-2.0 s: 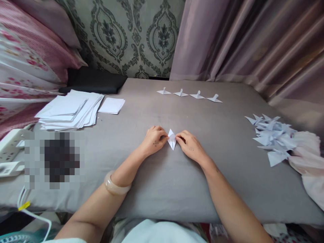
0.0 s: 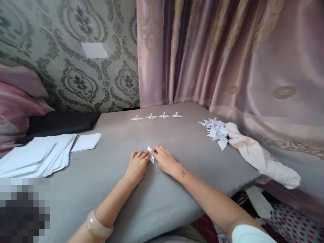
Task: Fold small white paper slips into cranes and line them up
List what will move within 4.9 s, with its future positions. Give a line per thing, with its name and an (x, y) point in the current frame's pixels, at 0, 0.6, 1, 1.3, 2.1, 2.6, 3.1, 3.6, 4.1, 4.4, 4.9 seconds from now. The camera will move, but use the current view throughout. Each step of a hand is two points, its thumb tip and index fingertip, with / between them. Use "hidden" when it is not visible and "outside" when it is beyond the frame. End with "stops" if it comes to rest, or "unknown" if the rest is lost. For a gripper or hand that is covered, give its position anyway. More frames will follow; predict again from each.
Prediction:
white folded paper crane: (151, 155) (151, 153) (150, 154) (150, 155) (147, 150) (143, 144) (146, 146) (146, 150) stops
left hand: (145, 161)/(153, 155) (146, 161)/(153, 157) (144, 161)/(151, 156) (148, 157)/(151, 158) (144, 149)/(144, 149) (141, 148)/(141, 148) (140, 149)/(141, 144) (142, 150)/(143, 147) (144, 151)/(146, 145) (143, 152)/(144, 146) (145, 152)/(145, 148)
right hand: (158, 157)/(150, 153) (154, 167)/(150, 159) (153, 169)/(151, 159) (156, 171)/(152, 166) (149, 149)/(150, 149) (146, 146)/(148, 147) (149, 147)/(149, 149) (149, 149)/(147, 151) (147, 151)/(146, 152) stops

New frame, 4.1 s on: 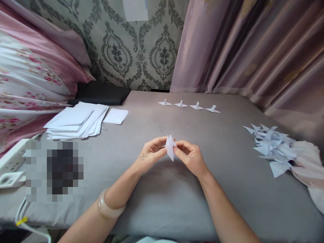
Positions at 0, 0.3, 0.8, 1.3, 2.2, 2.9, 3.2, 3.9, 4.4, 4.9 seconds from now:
white folded paper crane: (170, 148) (171, 147) (171, 149) (172, 146) (172, 147) (169, 144) (168, 140) (165, 141) (164, 143) (164, 146)
left hand: (171, 149)/(173, 141) (169, 148)/(170, 141) (171, 150)/(171, 144) (170, 149)/(165, 140) (169, 151)/(169, 150) (169, 145)/(169, 142) (168, 143)/(166, 139) (169, 143)/(170, 143) (166, 140)/(166, 142) (165, 143)/(163, 144)
right hand: (173, 148)/(172, 149) (174, 149)/(171, 149) (172, 149)/(171, 150) (174, 147)/(172, 148) (174, 150)/(173, 149) (171, 146)/(173, 144) (171, 146)/(169, 146) (168, 148)/(169, 152) (168, 151)/(167, 149) (167, 152)/(168, 153)

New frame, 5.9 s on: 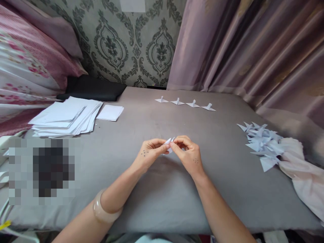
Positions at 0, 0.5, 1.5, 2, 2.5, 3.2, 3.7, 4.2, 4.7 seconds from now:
left hand: (172, 145)/(172, 144) (173, 148)/(172, 147) (174, 153)/(175, 145) (172, 146)/(171, 148) (168, 141)/(168, 145) (164, 142)/(165, 138) (159, 147)/(166, 144) (162, 142)/(163, 143) (163, 142)/(163, 143)
right hand: (172, 144)/(172, 145) (172, 143)/(178, 137) (172, 146)/(170, 145) (172, 144)/(169, 143) (170, 141)/(168, 143) (170, 141)/(171, 140) (173, 149)/(167, 145) (171, 143)/(169, 145) (170, 144)/(169, 144)

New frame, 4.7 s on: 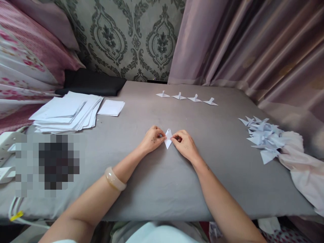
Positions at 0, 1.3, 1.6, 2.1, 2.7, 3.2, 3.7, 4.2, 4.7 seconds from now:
left hand: (165, 137)/(166, 138) (165, 136)/(164, 140) (166, 137)/(164, 140) (166, 137)/(164, 139) (165, 135)/(167, 138) (159, 143)/(167, 142) (154, 140)/(163, 141) (163, 142)/(169, 143) (174, 145)/(170, 140)
right hand: (172, 138)/(172, 139) (172, 137)/(172, 142) (172, 137)/(172, 141) (172, 137)/(172, 141) (174, 138)/(170, 138) (174, 146)/(165, 139) (176, 146)/(168, 143) (175, 142)/(169, 143) (179, 139)/(172, 136)

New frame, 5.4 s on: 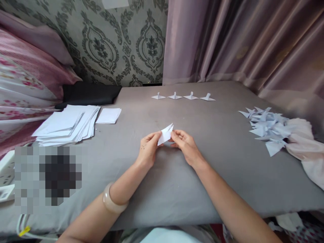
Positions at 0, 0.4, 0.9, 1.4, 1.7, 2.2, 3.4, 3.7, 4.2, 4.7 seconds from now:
left hand: (162, 131)/(164, 135) (167, 138)/(165, 137) (161, 142)/(167, 139) (161, 140)/(168, 138) (164, 140)/(168, 139) (165, 142)/(168, 139) (166, 135)/(165, 138) stops
right hand: (171, 133)/(170, 133) (170, 136)/(169, 137) (171, 138)/(169, 140) (175, 139)/(169, 138) (175, 141)/(170, 139) (177, 142)/(171, 138) (173, 135)/(174, 138) stops

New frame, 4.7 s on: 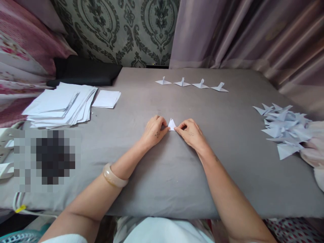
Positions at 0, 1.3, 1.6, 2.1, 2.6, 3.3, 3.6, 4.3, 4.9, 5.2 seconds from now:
white folded paper crane: (172, 125) (170, 125) (171, 126) (172, 125) (171, 131) (170, 136) (170, 126) stops
left hand: (168, 128)/(166, 126) (157, 134)/(164, 133) (161, 135)/(169, 130) (161, 127)/(167, 126) (160, 130)/(166, 128) (167, 134)/(170, 134) (167, 125)/(168, 127) (168, 126)/(167, 127) (161, 123)/(165, 116) (170, 126)/(169, 121)
right hand: (176, 128)/(179, 131) (175, 137)/(167, 130) (179, 136)/(168, 132) (181, 129)/(178, 124) (181, 139)/(171, 137) (174, 139)/(172, 137) (173, 127)/(171, 127) (177, 129)/(172, 127) (184, 122)/(177, 119) (183, 122)/(177, 120)

